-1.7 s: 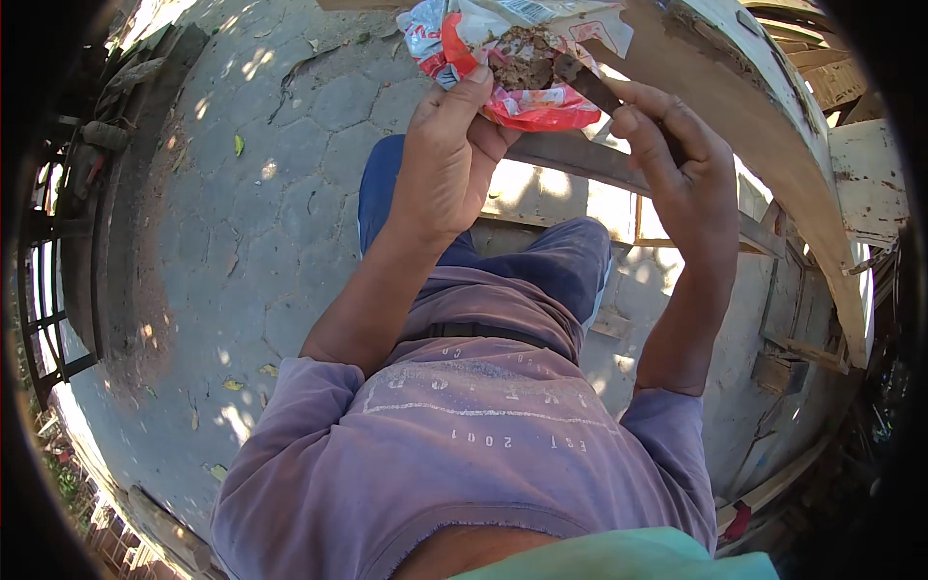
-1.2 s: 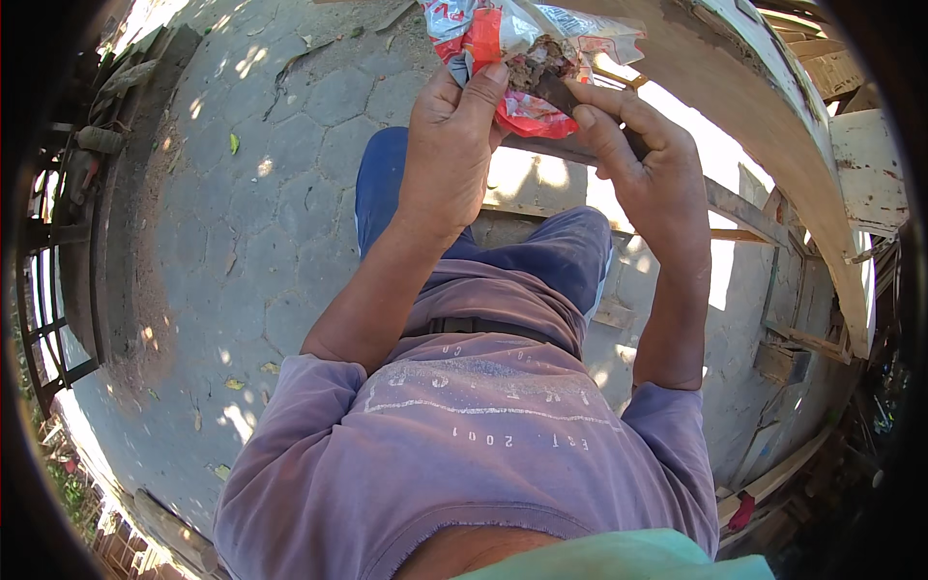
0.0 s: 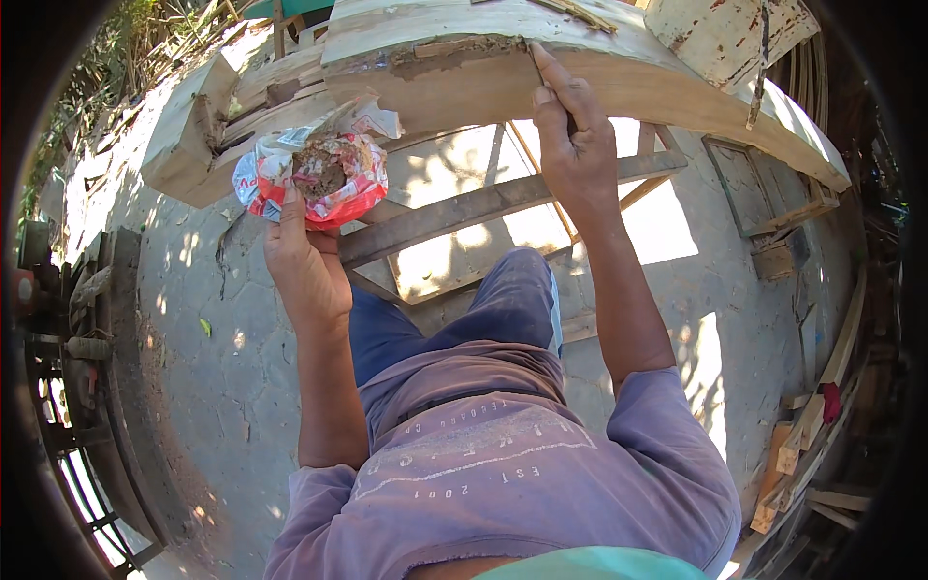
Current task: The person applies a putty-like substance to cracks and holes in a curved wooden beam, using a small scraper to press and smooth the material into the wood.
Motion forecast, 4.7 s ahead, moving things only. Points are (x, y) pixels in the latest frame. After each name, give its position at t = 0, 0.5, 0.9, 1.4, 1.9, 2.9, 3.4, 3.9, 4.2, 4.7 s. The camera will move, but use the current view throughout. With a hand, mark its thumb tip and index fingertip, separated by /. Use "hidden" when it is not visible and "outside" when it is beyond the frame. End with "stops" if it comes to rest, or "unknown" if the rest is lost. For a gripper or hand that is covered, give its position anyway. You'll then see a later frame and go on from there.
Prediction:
red and white plastic bag of putty: (315, 171) (312, 183) (316, 181) (316, 177) (321, 177) (325, 179) (337, 180) (334, 176) (331, 182) (288, 187)
small dark-handled scraper: (542, 75) (533, 69) (541, 75) (558, 75) (512, 75) (460, 142) (394, 183) (374, 196) (402, 214) (446, 181)
left hand: (286, 191)/(293, 173) (289, 198)/(290, 174) (288, 194)/(297, 176) (292, 191)/(294, 171) (295, 190)/(299, 170) (304, 186)/(313, 165) (312, 190)/(317, 170) (322, 187)/(323, 170) (315, 186)/(324, 174) (272, 210)/(273, 191)
right hand: (537, 96)/(532, 52) (529, 97)/(500, 50) (550, 110)/(528, 62) (561, 104)/(543, 58) (518, 103)/(497, 61) (462, 152)/(456, 135) (389, 190)/(395, 183) (368, 197)/(381, 201) (366, 193)/(374, 202) (435, 158)/(412, 146)

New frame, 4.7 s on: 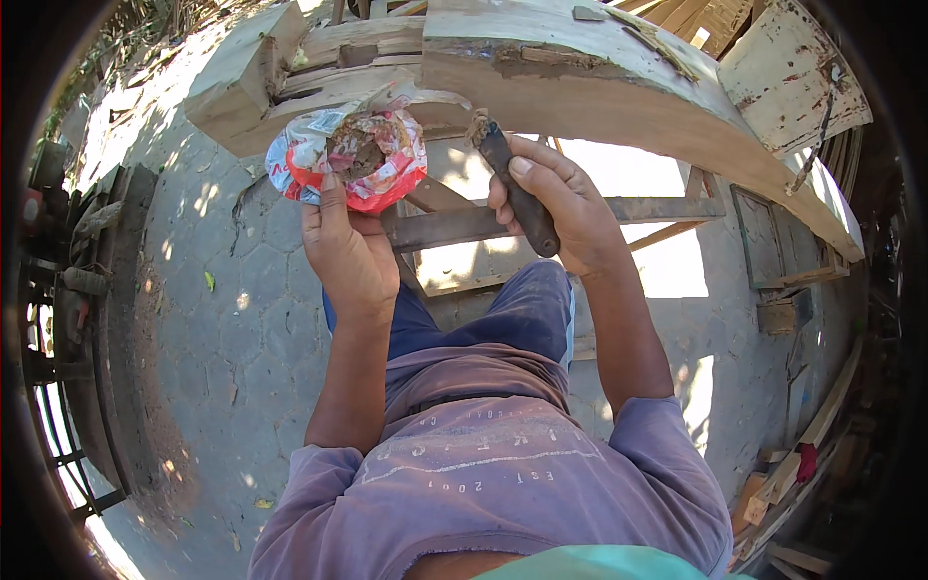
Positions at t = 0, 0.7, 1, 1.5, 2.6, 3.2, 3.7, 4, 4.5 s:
small dark-handled scraper: (518, 186) (505, 86) (498, 91) (490, 112) (528, 85) (528, 99) (536, 111) (550, 85) (550, 93)
right hand: (516, 161)/(488, 143) (481, 109)/(490, 62) (475, 115)/(480, 64) (487, 126)/(490, 88) (518, 122)/(503, 71) (525, 134)/(509, 87) (530, 144)/(519, 97) (538, 121)/(534, 74) (543, 125)/(530, 77)

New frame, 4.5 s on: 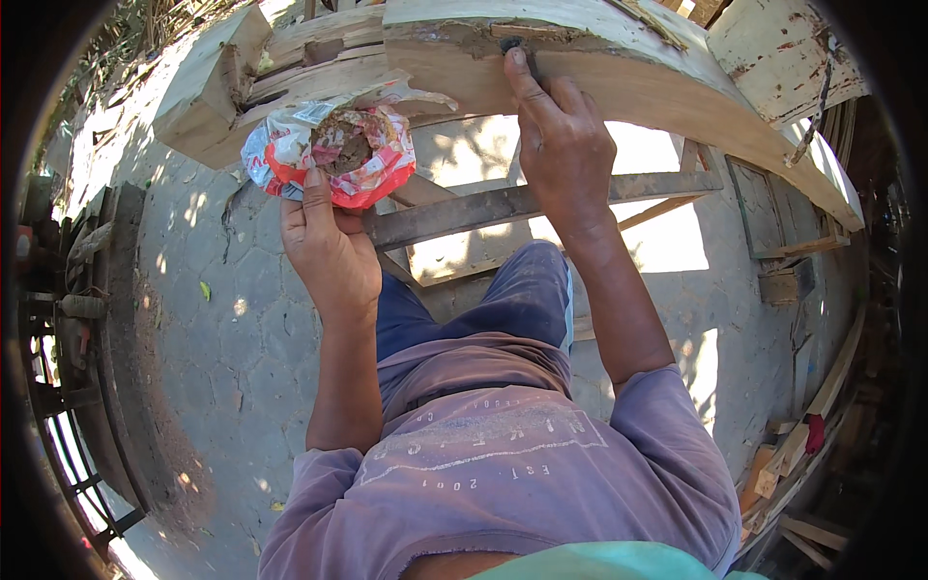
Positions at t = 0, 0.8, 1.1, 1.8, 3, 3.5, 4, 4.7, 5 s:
small dark-handled scraper: (531, 70) (560, 74) (533, 93) (539, 92) (450, 67) (453, 82) (450, 81) (394, 147) (397, 146)
left hand: (310, 170)/(315, 152) (310, 169)/(313, 149) (312, 169)/(311, 146) (314, 174)/(312, 150) (310, 173)/(316, 152) (311, 173)/(317, 153) (313, 174)/(317, 153) (319, 163)/(324, 152) (331, 162)/(326, 148)
right hand: (526, 104)/(507, 54) (568, 112)/(543, 63) (541, 136)/(518, 82) (547, 126)/(519, 80) (450, 108)/(434, 49) (445, 105)/(435, 49) (438, 91)/(423, 37) (402, 155)/(398, 139) (403, 154)/(401, 144)

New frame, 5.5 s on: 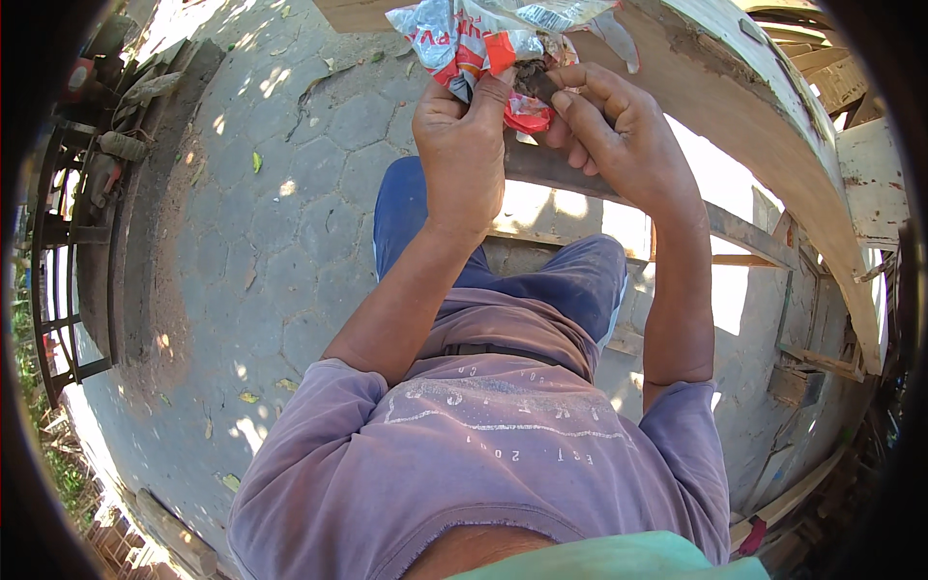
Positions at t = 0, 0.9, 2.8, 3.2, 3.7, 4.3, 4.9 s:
red and white plastic bag of putty: (500, 55) (498, 53) (446, 101) (337, 187) (352, 249) (363, 266) (356, 259)
small dark-handled scraper: (554, 93) (573, 137) (634, 35) (647, 83) (628, 113) stops
left hand: (504, 71)/(500, 59) (492, 71)/(486, 59) (423, 112)/(424, 91) (330, 196)/(329, 187) (347, 253)/(348, 249) (358, 286)/(360, 287) (195, 112)/(181, 49)
right hand: (562, 99)/(550, 89) (561, 101)/(538, 97) (634, 54)/(631, 5) (642, 110)/(645, 61) (631, 127)/(630, 96) (637, 126)/(635, 97) (629, 123)/(630, 97)

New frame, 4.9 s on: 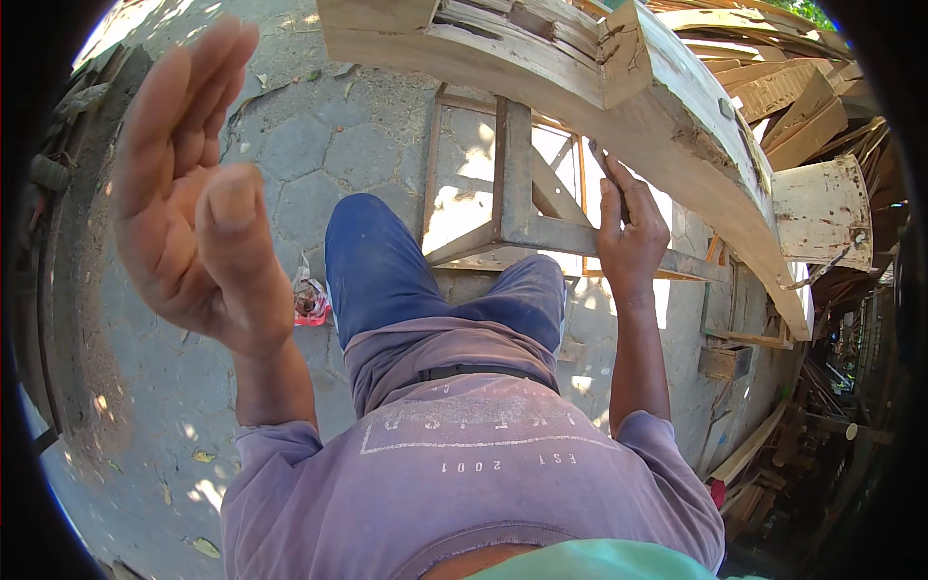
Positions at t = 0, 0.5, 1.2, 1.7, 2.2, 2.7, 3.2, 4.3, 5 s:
red and white plastic bag of putty: (309, 300) (309, 300) (309, 300) (309, 300) (309, 300) (309, 300) (309, 300) (271, 294) (356, 256)
small dark-handled scraper: (610, 177) (602, 169) (588, 156) (588, 160) (597, 167) (585, 158) hidden (583, 158) (687, 180)
right hand: (606, 181)/(609, 158) (606, 182)/(609, 159) (592, 177)/(598, 154) (589, 178)/(600, 157) (598, 188)/(608, 166) (580, 170)/(588, 148) (599, 169)/(608, 145) (589, 184)/(597, 159) (777, 176)/(780, 160)

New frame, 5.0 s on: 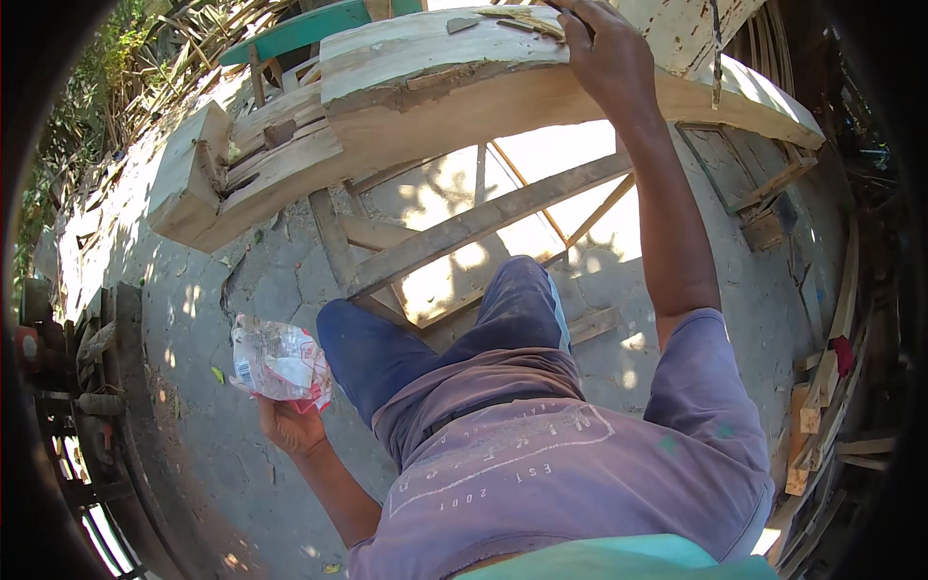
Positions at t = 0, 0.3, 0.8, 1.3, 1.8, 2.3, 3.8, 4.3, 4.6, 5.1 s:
red and white plastic bag of putty: (280, 364) (292, 324) (361, 244) (378, 246) (377, 242) (379, 250) (385, 231) (374, 248) (369, 250) (367, 255)
small dark-handled scraper: (482, 112) (527, 82) (598, 43) stops
left hand: (260, 388)/(256, 359) (260, 358)/(263, 323) (322, 265)/(326, 236) (344, 258)/(332, 220) (337, 247)/(344, 223) (326, 248)/(342, 225) (345, 227)/(353, 208) (342, 228)/(353, 221) stops
right hand: (569, 19)/(560, 3) (569, 17)/(567, 11) (487, 136)/(468, 114) (395, 203)/(371, 183) (370, 219)/(344, 207) (385, 232)/(348, 212) (399, 250)/(372, 239) (404, 265)/(366, 260) (406, 274)/(361, 270) (406, 281)/(376, 272)

